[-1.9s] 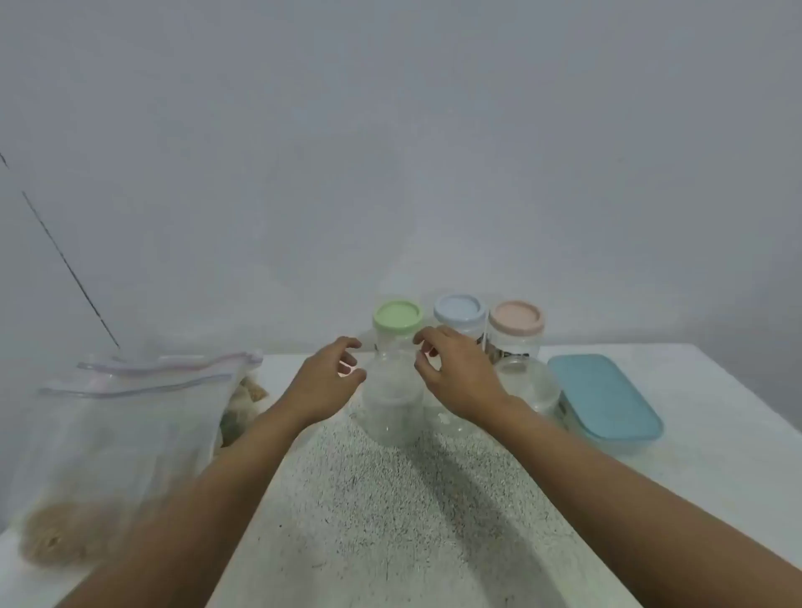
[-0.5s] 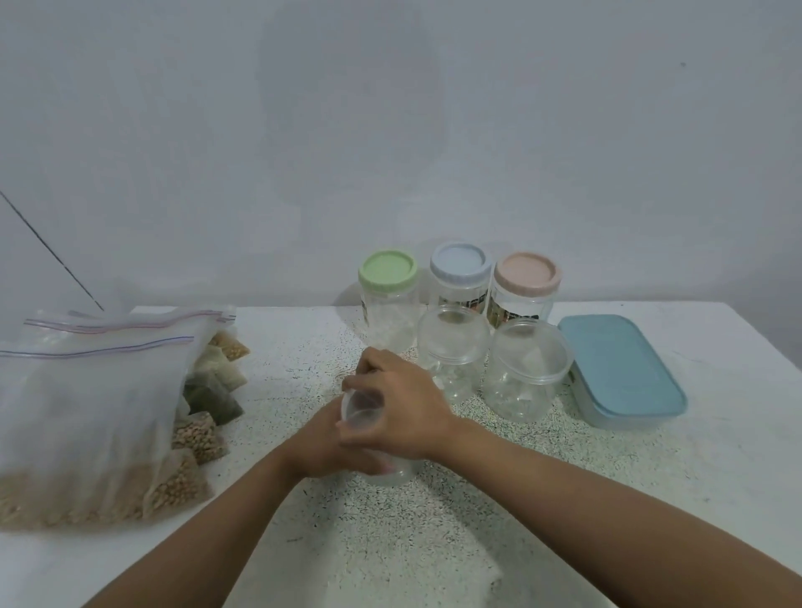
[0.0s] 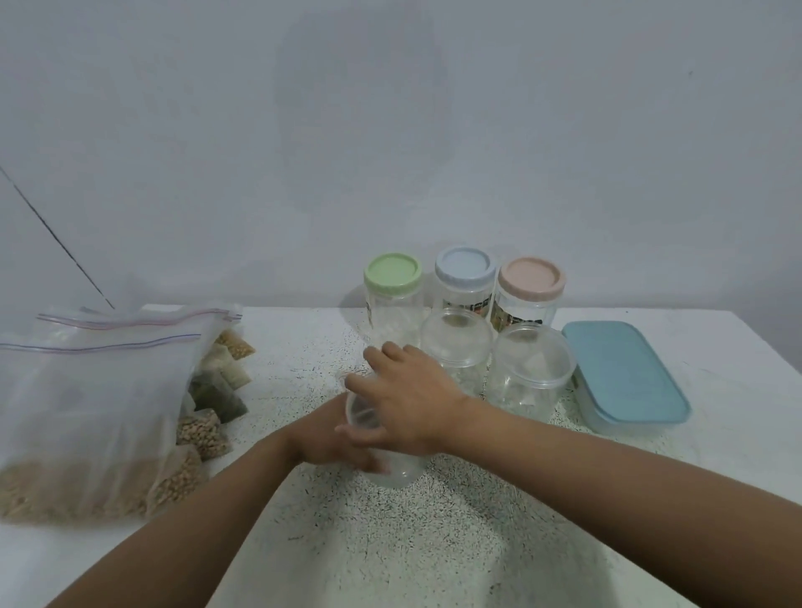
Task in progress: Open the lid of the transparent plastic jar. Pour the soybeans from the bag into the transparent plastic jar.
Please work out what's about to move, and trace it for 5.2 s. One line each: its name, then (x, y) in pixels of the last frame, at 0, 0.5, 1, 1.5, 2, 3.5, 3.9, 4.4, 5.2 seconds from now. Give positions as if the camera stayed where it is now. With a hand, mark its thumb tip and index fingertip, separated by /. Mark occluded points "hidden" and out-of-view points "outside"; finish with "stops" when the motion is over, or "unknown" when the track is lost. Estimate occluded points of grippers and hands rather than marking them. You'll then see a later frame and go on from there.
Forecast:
transparent plastic jar: (388, 451) (385, 450) (385, 450) (383, 450) (395, 434) (403, 431) stops
transparent round jar lid: (382, 412) (379, 413) (377, 412) (379, 415) (449, 366) (440, 457) stops
zip bag of soybeans: (90, 432) (90, 432) (90, 432) (90, 432) (90, 432) (90, 432) (96, 435) (62, 433) (148, 421)
left hand: (395, 463)/(408, 418) (381, 462)/(399, 398) (384, 463)/(398, 407) (384, 466)/(410, 405) (394, 477)/(397, 395) (128, 371)/(129, 378) (73, 348)/(87, 332) (80, 335)/(99, 337) (170, 329)/(171, 343)
right hand: (339, 425)/(352, 383) (342, 445)/(337, 404) (341, 442)/(331, 412) (341, 455)/(335, 394) (434, 350)/(425, 324) (257, 337)/(259, 351) (138, 335)/(158, 317) (114, 346)/(113, 348) (226, 291)/(221, 286)

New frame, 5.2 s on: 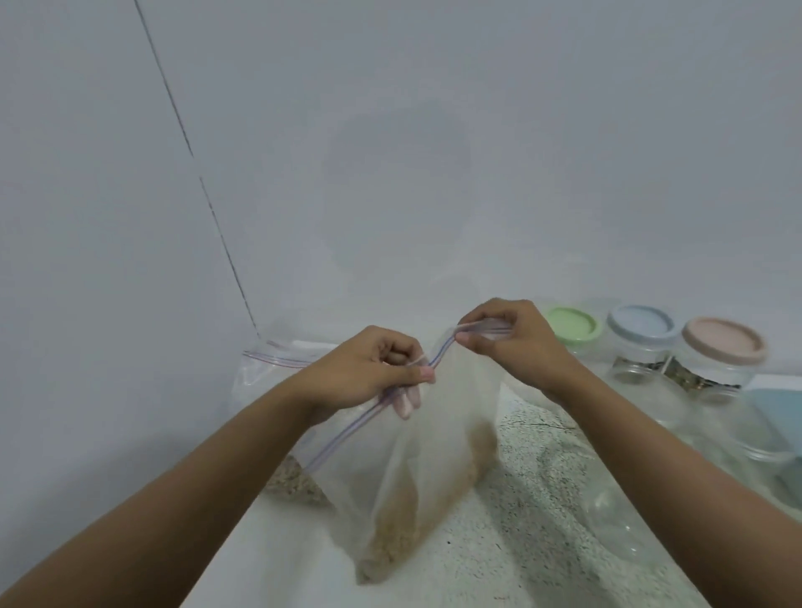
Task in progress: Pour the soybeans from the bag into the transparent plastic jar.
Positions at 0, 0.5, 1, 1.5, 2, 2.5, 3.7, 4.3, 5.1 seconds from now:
zip bag of soybeans: (411, 458) (534, 467) (573, 468) (541, 460) (537, 442) (552, 455) (557, 456) (548, 390) (538, 405)
left hand: (432, 371)/(423, 384) (508, 365)/(523, 382) (546, 379)/(545, 394) (518, 386)/(518, 393) (452, 398)/(442, 412) (503, 406)/(494, 416) (472, 368)/(473, 381) (452, 312)/(458, 324) (416, 350)/(414, 353)
right hand: (457, 338)/(457, 333) (518, 364)/(519, 364) (538, 379)/(538, 386) (517, 382)/(518, 389) (576, 369)/(575, 359) (502, 332)/(545, 378) (526, 326)/(530, 343) (559, 275)/(550, 292) (554, 316)/(554, 317)

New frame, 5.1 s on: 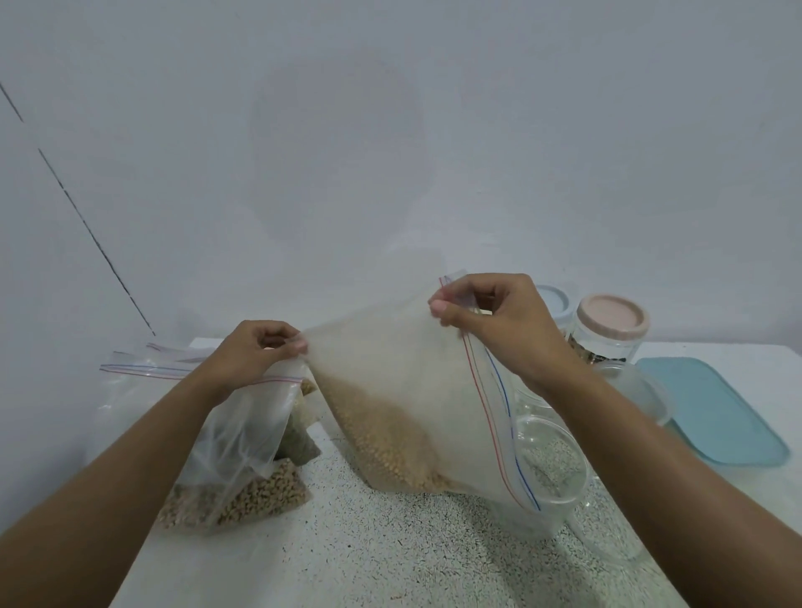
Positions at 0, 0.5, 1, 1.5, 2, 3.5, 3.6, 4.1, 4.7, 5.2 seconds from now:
zip bag of soybeans: (420, 401) (414, 368) (420, 324) (452, 318) (464, 320) (477, 320) (478, 319) (482, 322) stops
left hand: (309, 345)/(308, 348) (293, 289)/(298, 300) (299, 210)/(306, 218) (323, 197)/(335, 207) (335, 179)/(350, 191) (359, 160)/(374, 175) (363, 158)/(379, 174) (373, 155)/(389, 174) (383, 150)/(399, 169) (382, 148)/(396, 166)
right hand: (435, 306)/(436, 306) (454, 279)/(452, 281) (510, 225)/(506, 228) (569, 235)/(562, 237) (604, 246)/(595, 253) (647, 256)/(639, 259) (647, 258)/(642, 261) (646, 261)/(650, 267) stops

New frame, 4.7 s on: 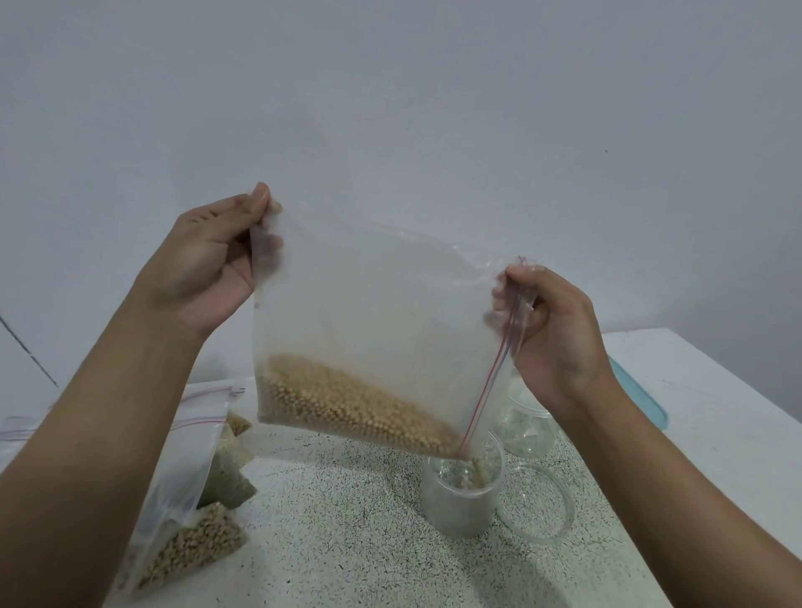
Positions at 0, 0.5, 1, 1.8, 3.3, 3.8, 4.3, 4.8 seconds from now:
left hand: (269, 193)/(280, 209) (267, 191)/(276, 207) (266, 192)/(277, 208) (264, 186)/(278, 205) (267, 177)/(283, 196) (273, 177)/(286, 197) (276, 178)/(288, 197) (277, 177)/(292, 195)
right hand: (505, 271)/(508, 274) (506, 271)/(509, 274) (503, 273)/(508, 275) (510, 270)/(513, 274) (513, 267)/(517, 269) (514, 266)/(518, 267) stops

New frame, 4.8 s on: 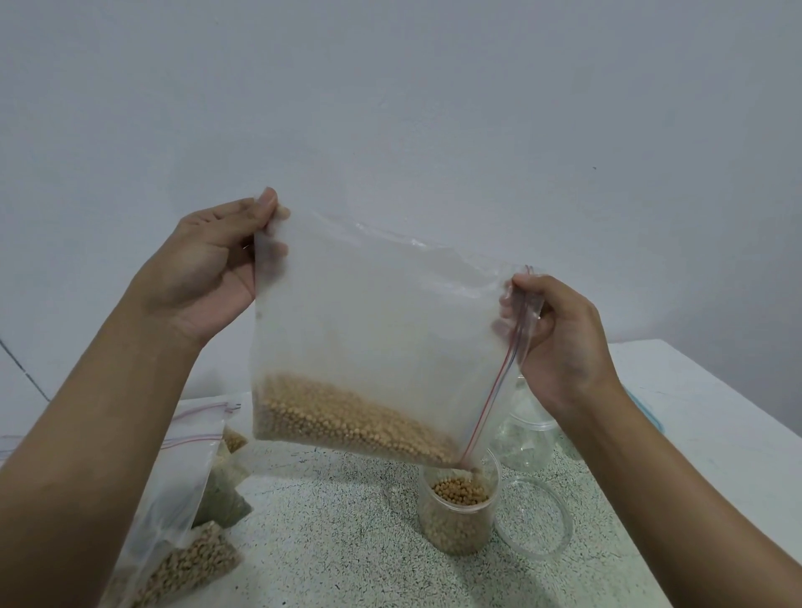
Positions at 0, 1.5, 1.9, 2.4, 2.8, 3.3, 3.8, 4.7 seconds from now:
zip bag of soybeans: (380, 346) (361, 341) (358, 340) (359, 339) (367, 341) (383, 341) (375, 344) (366, 340)
left hand: (275, 198)/(289, 216) (254, 185)/(269, 206) (251, 183)/(264, 202) (252, 184)/(267, 203) (262, 186)/(275, 206) (284, 186)/(296, 208) (272, 184)/(287, 208) (265, 183)/(277, 205)
right hand: (512, 279)/(515, 283) (489, 278)/(494, 280) (484, 276)/(488, 279) (487, 277)/(492, 279) (496, 276)/(500, 278) (513, 280)/(519, 281) (508, 284)/(515, 288) (493, 279)/(500, 283)

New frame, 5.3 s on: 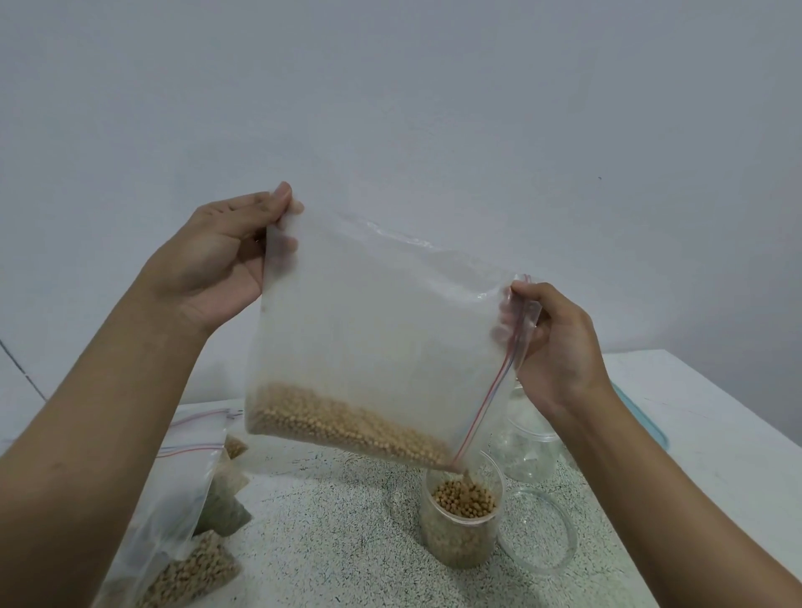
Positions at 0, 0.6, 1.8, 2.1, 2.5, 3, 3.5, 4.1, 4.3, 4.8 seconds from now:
zip bag of soybeans: (382, 345) (400, 348) (378, 344) (374, 340) (376, 340) (397, 340) (406, 346) (393, 346) (392, 341) (399, 337)
left hand: (288, 190)/(301, 210) (314, 193)/(326, 215) (293, 180)/(306, 202) (292, 173)/(306, 199) (294, 179)/(309, 203) (324, 183)/(336, 206) (337, 184)/(349, 210) (321, 184)/(334, 207) (324, 179)/(332, 204) (337, 176)/(346, 199)
right hand: (507, 286)/(514, 289) (528, 292)/(537, 289) (509, 294)/(516, 292) (504, 288)/(512, 286) (504, 286)/(512, 285) (528, 289)/(537, 287) (542, 298)/(549, 296) (525, 297)/(535, 300) (523, 292)/(533, 296) (528, 291)/(538, 298)

